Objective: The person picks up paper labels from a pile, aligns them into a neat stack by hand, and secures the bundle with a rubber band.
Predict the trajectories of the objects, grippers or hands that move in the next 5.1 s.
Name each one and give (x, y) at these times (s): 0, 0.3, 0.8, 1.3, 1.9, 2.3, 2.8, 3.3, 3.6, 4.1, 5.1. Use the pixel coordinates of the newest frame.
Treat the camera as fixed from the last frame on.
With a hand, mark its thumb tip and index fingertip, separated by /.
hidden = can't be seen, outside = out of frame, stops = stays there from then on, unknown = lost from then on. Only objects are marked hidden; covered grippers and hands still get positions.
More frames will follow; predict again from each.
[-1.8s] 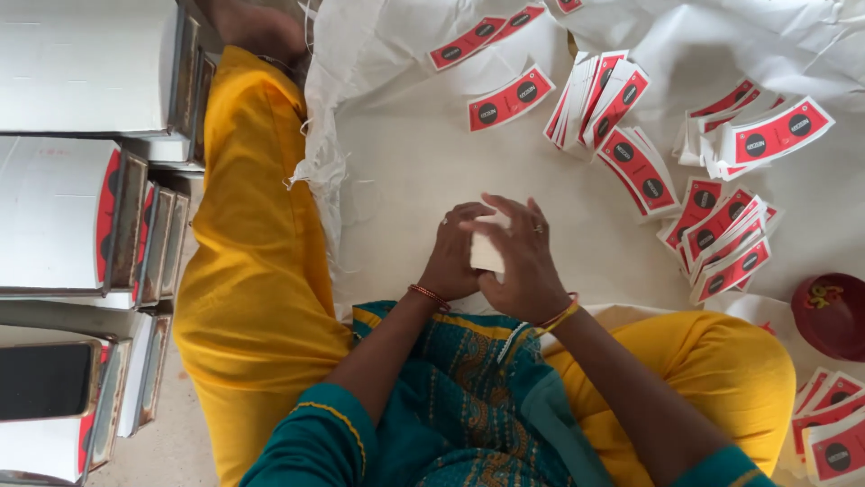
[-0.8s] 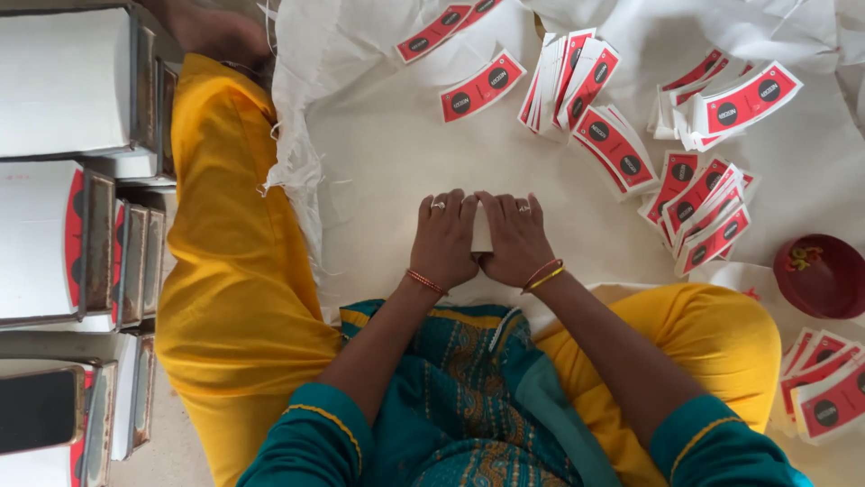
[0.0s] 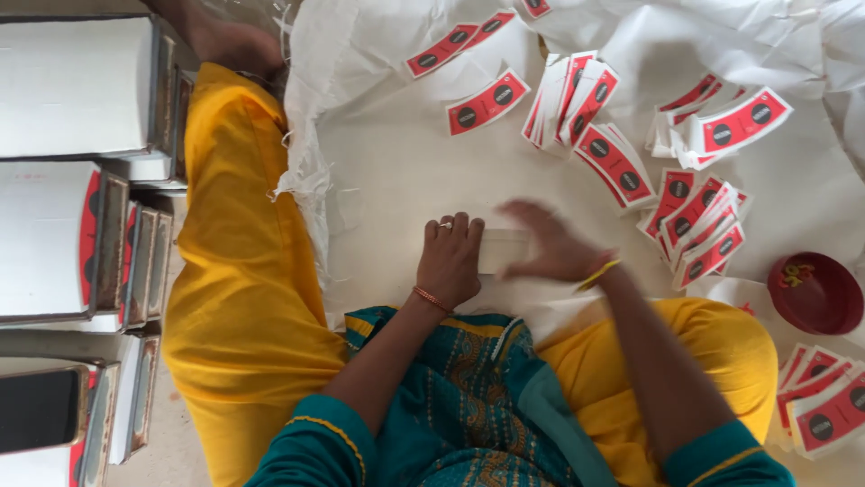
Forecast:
thick stack of red paper labels: (487, 252) (485, 248) (485, 249) (486, 251) (488, 251) (488, 246) (486, 246) (486, 231) (468, 233) (466, 217) (466, 217)
small bunch of red paper labels: (615, 165) (615, 165) (596, 170) (535, 187) (537, 162) (536, 189) (531, 189) (556, 170) (576, 172) (499, 205) hidden
left hand: (467, 264)/(475, 226) (460, 260)/(472, 221) (460, 258)/(472, 221) (460, 263)/(470, 225) (463, 263)/(475, 222) (461, 258)/(474, 219) (460, 259)/(471, 220) (475, 270)/(466, 220) (460, 258)/(445, 217) (489, 254)/(485, 171) (387, 204)/(404, 189)
right hand: (507, 275)/(504, 211) (602, 172)/(643, 137) (584, 187)/(628, 154) (541, 210)/(559, 168) (552, 187)/(578, 151) (556, 205)/(558, 169) (560, 210)/(560, 168) (589, 187)/(588, 151) (604, 192)/(594, 160) (547, 245)/(532, 201) (526, 157)/(501, 155)

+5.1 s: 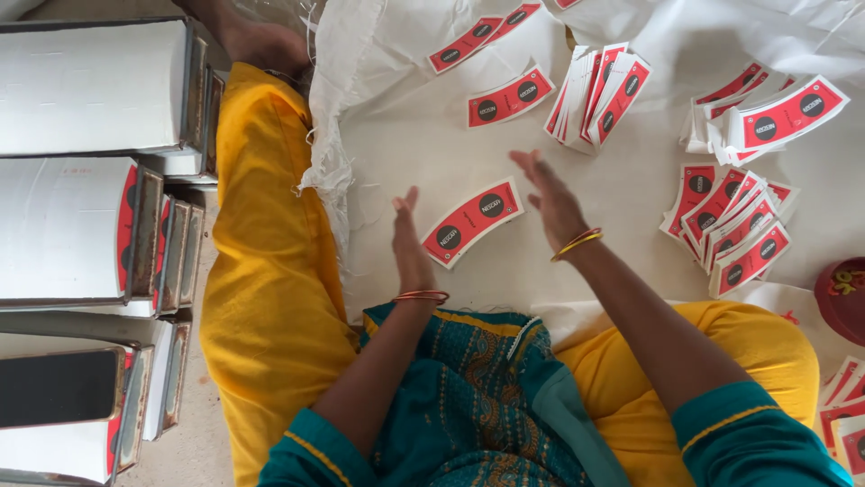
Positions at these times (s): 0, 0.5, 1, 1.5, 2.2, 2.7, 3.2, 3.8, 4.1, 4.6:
small bunch of red paper labels: (749, 256) (749, 256) (749, 256) (748, 266) (587, 173) (476, 190) (470, 224) (480, 218) (495, 203) (483, 223)
left hand: (395, 204)/(415, 189) (406, 197)/(426, 197) (408, 188)/(425, 192) (409, 188)/(427, 191) (420, 176)/(443, 186) (456, 226)/(454, 189) (455, 231)/(464, 199) (456, 229)/(458, 199) (469, 226)/(458, 208) (461, 250)/(444, 215)
right hand: (539, 157)/(515, 155) (526, 158)/(493, 158) (765, 220)/(797, 265) (736, 224)/(818, 221) (598, 176)/(580, 166) (508, 245)/(492, 183) (501, 244)/(490, 215) (509, 231)/(497, 197) (520, 196)/(538, 137) (500, 205)/(512, 166)

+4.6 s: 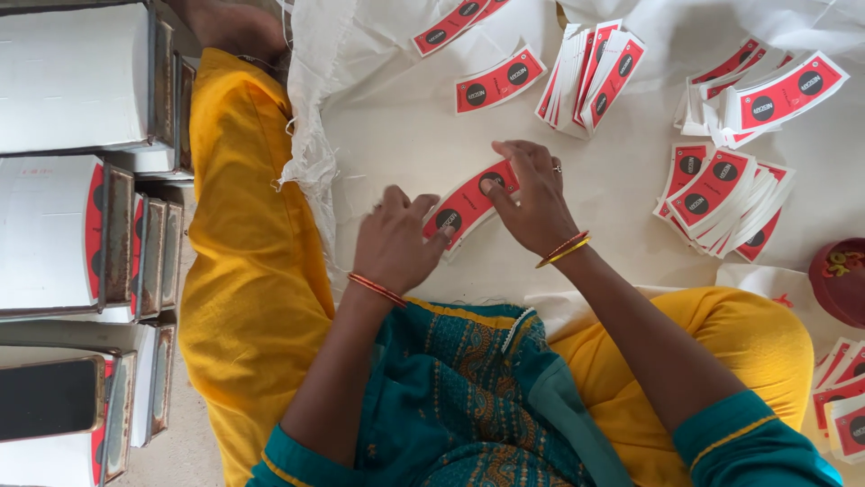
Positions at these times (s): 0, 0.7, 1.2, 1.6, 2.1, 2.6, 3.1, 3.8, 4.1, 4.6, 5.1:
small bunch of red paper labels: (712, 187) (712, 187) (697, 185) (698, 202) (569, 190) (585, 183) (580, 213) (530, 265) (517, 267) (519, 261) (508, 253)
left hand: (451, 231)/(432, 196) (441, 191)/(422, 178) (441, 193)/(419, 180) (441, 195)/(417, 180) (434, 194)/(412, 180) (430, 192)/(411, 179) (467, 207)/(475, 192) (534, 286)/(528, 231) (528, 282)/(519, 245) (495, 276)/(499, 250) (515, 278)/(504, 243)
right hand: (490, 183)/(501, 142) (702, 190)/(744, 187) (687, 188)/(733, 191) (700, 203)/(744, 197) (574, 218)/(585, 188) (579, 202)/(609, 172) (590, 222)/(601, 202) (544, 266)/(535, 238) (544, 269)/(513, 235) (562, 257)/(537, 241) (536, 256)/(515, 228)

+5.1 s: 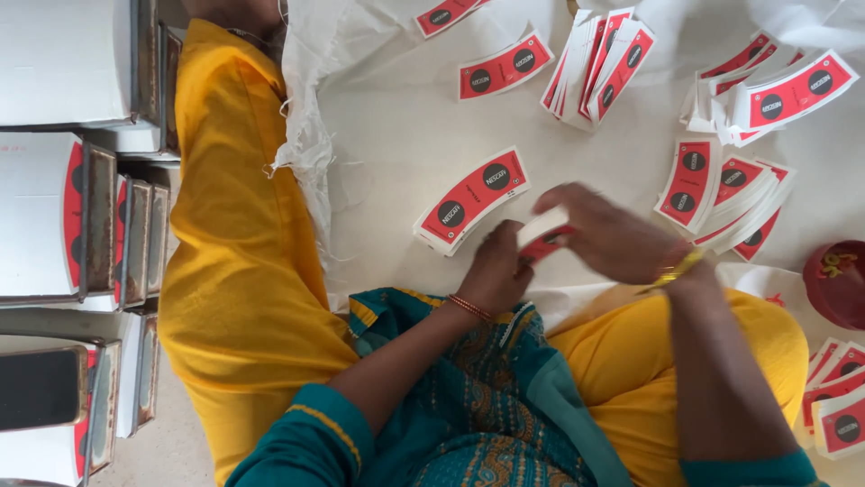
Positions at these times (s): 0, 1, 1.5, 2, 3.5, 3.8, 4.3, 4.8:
thick stack of red paper labels: (472, 199) (495, 192) (497, 193) (495, 197) (531, 222) (534, 227) (517, 214) (499, 200)
small bunch of red paper labels: (543, 235) (495, 188) hidden hidden hidden hidden hidden hidden
left hand: (533, 262)/(524, 225) (435, 177)/(439, 151) (417, 166)/(427, 149) (475, 171)/(468, 170) (527, 241)/(482, 178) (528, 242)/(507, 185) (512, 226)/(494, 176) (486, 210)/(488, 179)
right hand: (561, 241)/(541, 210) (569, 130)/(533, 112) (602, 134)/(574, 129) (534, 191)/(508, 198) (552, 232)/(574, 223) (684, 219)/(679, 196) (864, 313)/(864, 304) (854, 286)/(863, 288)

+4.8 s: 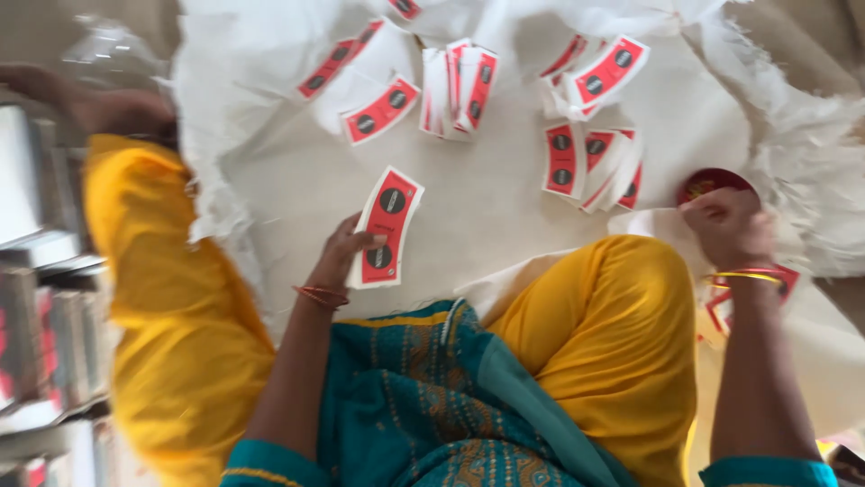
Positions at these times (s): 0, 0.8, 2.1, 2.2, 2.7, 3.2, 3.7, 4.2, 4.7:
thick stack of red paper labels: (385, 227) (351, 351) (386, 347) (377, 348) (352, 341) (351, 347) (360, 344) (343, 342) (343, 342)
red rubber band: hidden hidden hidden hidden hidden hidden (427, 275) (404, 288) (404, 281)
left hand: (377, 239)/(378, 215) (279, 389)/(343, 320) (321, 377)/(367, 329) (313, 381)/(363, 331) (279, 376)/(357, 312) (278, 379)/(378, 309) (285, 372)/(377, 311) (270, 371)/(369, 303) (274, 372)/(375, 298)
right hand: (689, 209)/(697, 209) (405, 275)/(399, 273) (447, 241)/(441, 248) (447, 242)/(442, 249) (407, 277)/(394, 286) (408, 267)/(403, 280) (429, 240)/(424, 252) (408, 280)/(398, 281) (420, 268)/(415, 269)

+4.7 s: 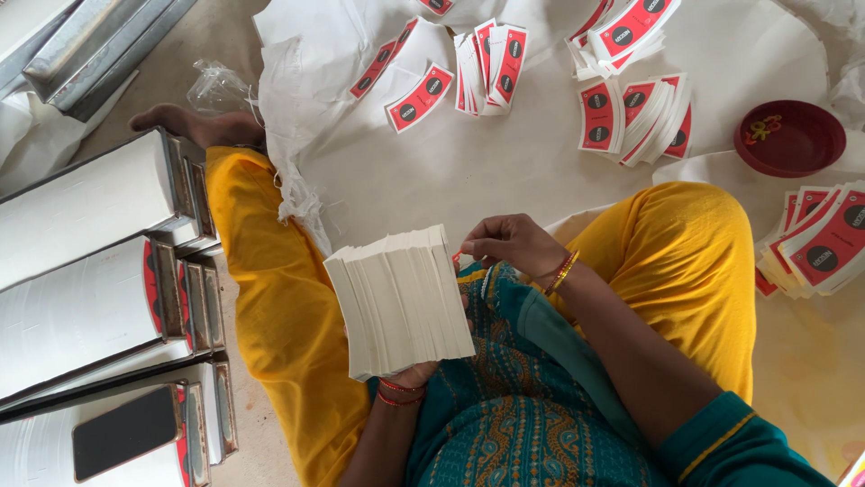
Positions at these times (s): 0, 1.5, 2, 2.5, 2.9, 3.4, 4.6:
thick stack of red paper labels: (400, 300) (408, 298) (417, 308) (408, 308) (446, 292) (467, 296) (417, 340)
red rubber band: (457, 258) (483, 246) (495, 248) (485, 231) (445, 256) (391, 288) (381, 332)
left hand: (348, 324)/(428, 268) (352, 325)/(416, 277) (358, 334)/(426, 279) (352, 331)/(402, 288) (442, 300)/(465, 286) (459, 300)/(474, 275) (428, 387)/(362, 282)
right hand: (470, 245)/(467, 249) (501, 224)/(508, 243) (499, 234)/(492, 249) (503, 248)/(483, 222) (465, 344)/(408, 299) (464, 330)/(396, 320) (491, 220)/(482, 206)

